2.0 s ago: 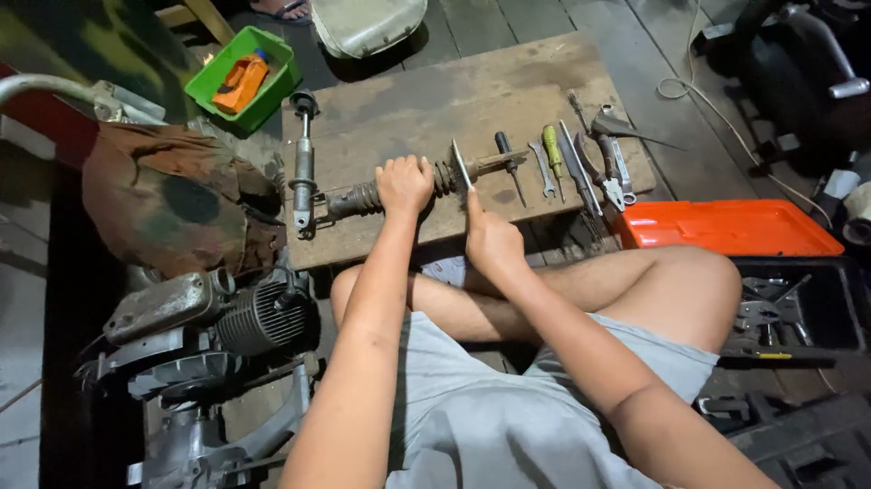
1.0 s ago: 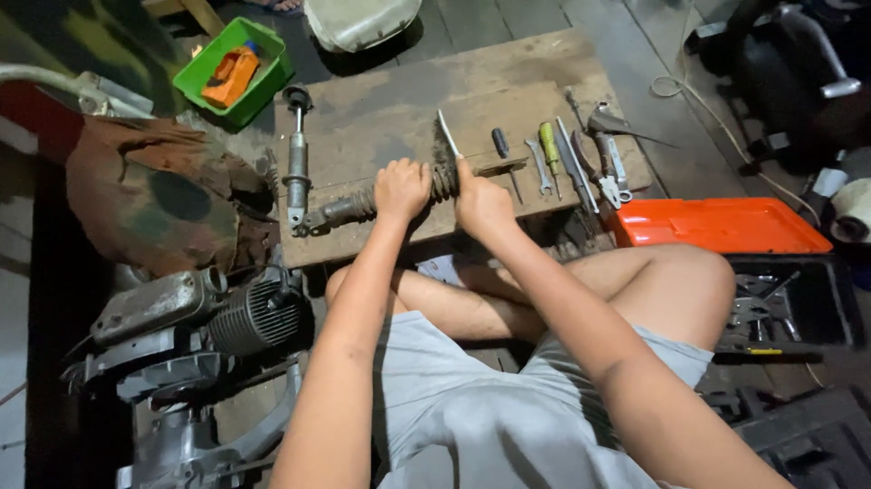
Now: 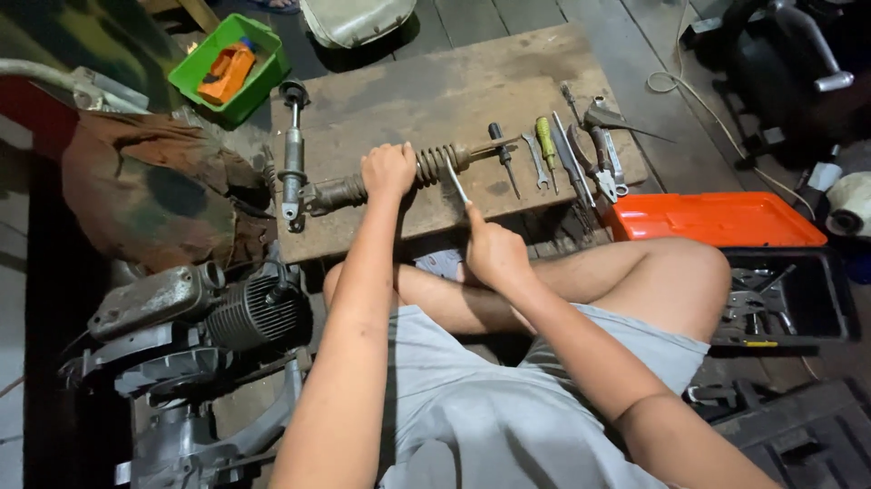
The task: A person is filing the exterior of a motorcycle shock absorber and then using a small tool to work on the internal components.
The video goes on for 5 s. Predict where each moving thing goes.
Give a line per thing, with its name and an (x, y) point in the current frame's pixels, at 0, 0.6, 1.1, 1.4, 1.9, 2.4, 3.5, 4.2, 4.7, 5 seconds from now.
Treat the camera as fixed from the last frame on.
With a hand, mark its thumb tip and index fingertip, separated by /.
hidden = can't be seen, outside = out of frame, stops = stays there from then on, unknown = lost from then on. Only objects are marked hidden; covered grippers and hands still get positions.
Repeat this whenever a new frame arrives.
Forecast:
rusty coil-spring shock absorber: (415, 170) (413, 178) (411, 175) (412, 173) (411, 173) (409, 174) (415, 187) (415, 184) (410, 168) (407, 155)
wire brush: (459, 187) (430, 128) (436, 154) (447, 173) (432, 141) (416, 125) (438, 143) (448, 175) (432, 128) (422, 109)
left hand: (406, 145)/(402, 160) (407, 158)/(405, 165) (401, 146)/(398, 165) (398, 144)/(397, 159) (399, 150)/(397, 163) (406, 159)/(401, 160) (412, 169)/(403, 170) (402, 161)/(397, 170) (400, 138)/(392, 149) (394, 136)/(386, 149)
right hand: (478, 238)/(473, 206) (442, 159)/(440, 145) (455, 202)/(447, 170) (465, 224)/(458, 189) (446, 175)/(442, 154) (428, 148)/(428, 136) (455, 196)/(449, 159) (467, 224)/(460, 191) (446, 176)/(442, 142) (432, 153)/(429, 122)

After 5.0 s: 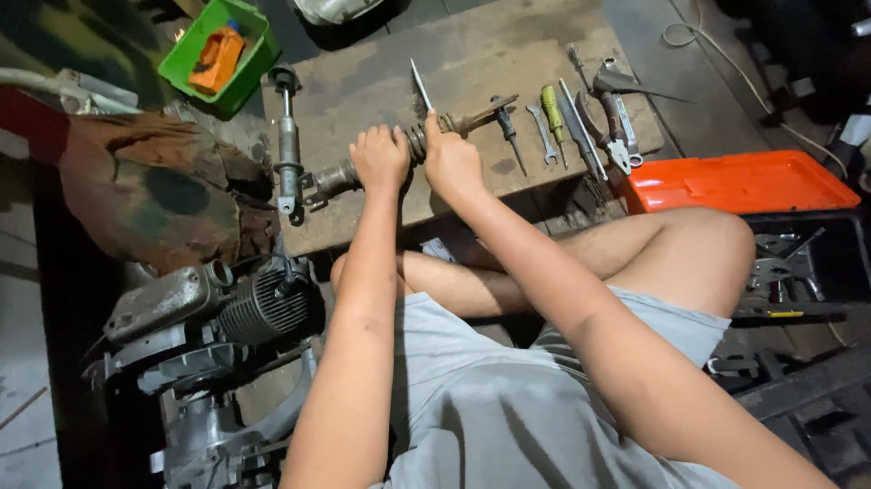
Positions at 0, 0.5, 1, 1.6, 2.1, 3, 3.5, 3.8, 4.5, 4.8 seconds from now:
rusty coil-spring shock absorber: (412, 147) (419, 166) (421, 169) (423, 168) (426, 170) stops
wire brush: (426, 98) (454, 157) (440, 127) (451, 149) (447, 152) (449, 148) (450, 146) (446, 149) stops
left hand: (397, 127)/(390, 141) (402, 147)/(397, 159) (404, 151)/(401, 163) (405, 148)/(402, 160) (407, 153)/(403, 165) stops
right hand: (439, 145)/(434, 111) (475, 211)/(463, 173) (451, 155)/(451, 146) (468, 194)/(462, 161) (463, 202)/(456, 166) (468, 197)/(461, 161) (470, 193)/(461, 160) (466, 194)/(456, 162) stops

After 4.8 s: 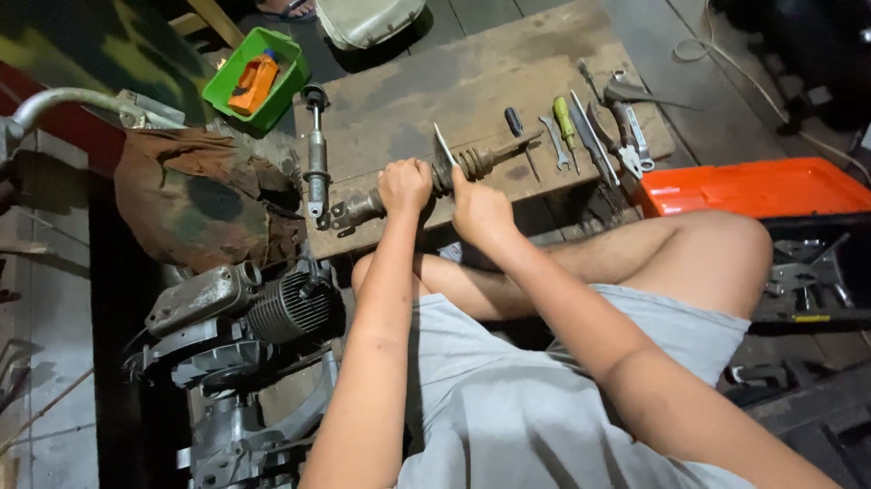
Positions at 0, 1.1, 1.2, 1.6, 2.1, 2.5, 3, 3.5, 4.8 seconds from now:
wire brush: (449, 155) (444, 165) (445, 164) (436, 150) (436, 158) (447, 181) (448, 181) (447, 182) (438, 162)
left hand: (418, 161)/(416, 172) (413, 160)/(408, 177) (401, 166)/(396, 179) (402, 165)/(398, 176) (406, 169)/(400, 180) (407, 175)/(402, 183) (406, 173)/(402, 182) stops
right hand: (469, 198)/(460, 166) (465, 207)/(456, 177) (466, 206)/(459, 174) (457, 189)/(448, 159) (454, 200)/(447, 169) (467, 226)/(458, 191) (470, 228)/(460, 193) (468, 226)/(458, 193) (460, 204)/(450, 172)

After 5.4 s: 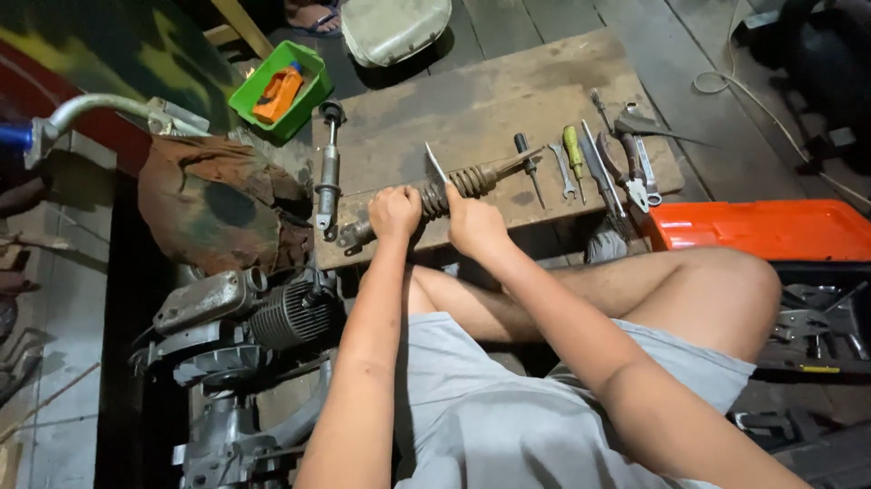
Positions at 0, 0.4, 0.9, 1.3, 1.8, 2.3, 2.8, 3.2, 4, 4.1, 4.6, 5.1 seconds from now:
wire brush: (442, 174) (444, 177) (445, 184) (450, 195) (450, 193) (439, 166) (441, 188) (451, 201) (440, 191) (433, 188) (433, 198) (427, 183)
right hand: (462, 216)/(454, 183) (464, 220)/(455, 189) (463, 225)/(455, 196) (469, 245)/(461, 207) (468, 238)/(460, 204) (454, 201)/(449, 176) (457, 232)/(449, 202) (469, 243)/(461, 213) (459, 227)/(454, 203) (451, 222)/(445, 199) (450, 238)/(443, 210) (448, 226)/(440, 195)

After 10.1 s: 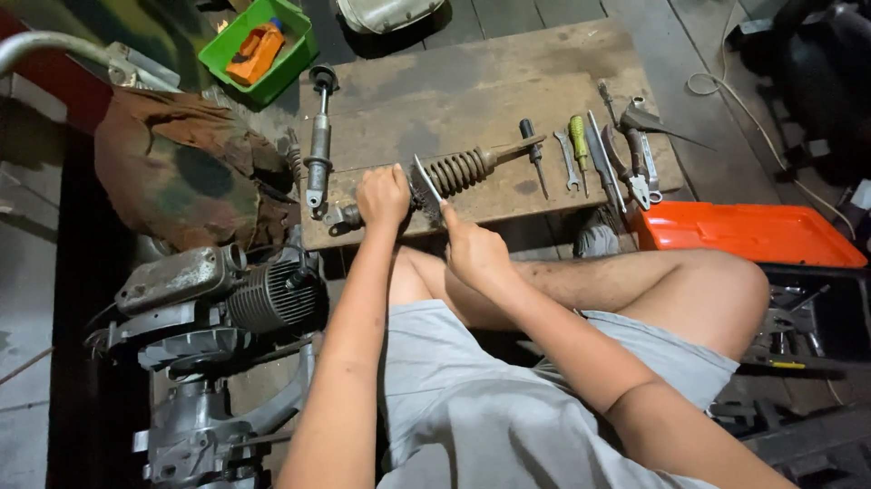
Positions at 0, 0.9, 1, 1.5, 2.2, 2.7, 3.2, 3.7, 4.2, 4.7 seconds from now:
wire brush: (433, 187) (430, 172) (423, 159) (431, 182) (434, 184) (416, 144) (437, 188) (420, 155) (420, 152) (433, 187)
right hand: (457, 238)/(449, 210) (451, 218)/(446, 188) (444, 202)/(439, 174) (454, 232)/(445, 196) (455, 236)/(449, 201) (434, 188)/(426, 156) (457, 239)/(450, 204) (442, 200)/(434, 168) (441, 198)/(432, 167) (454, 237)/(445, 203)

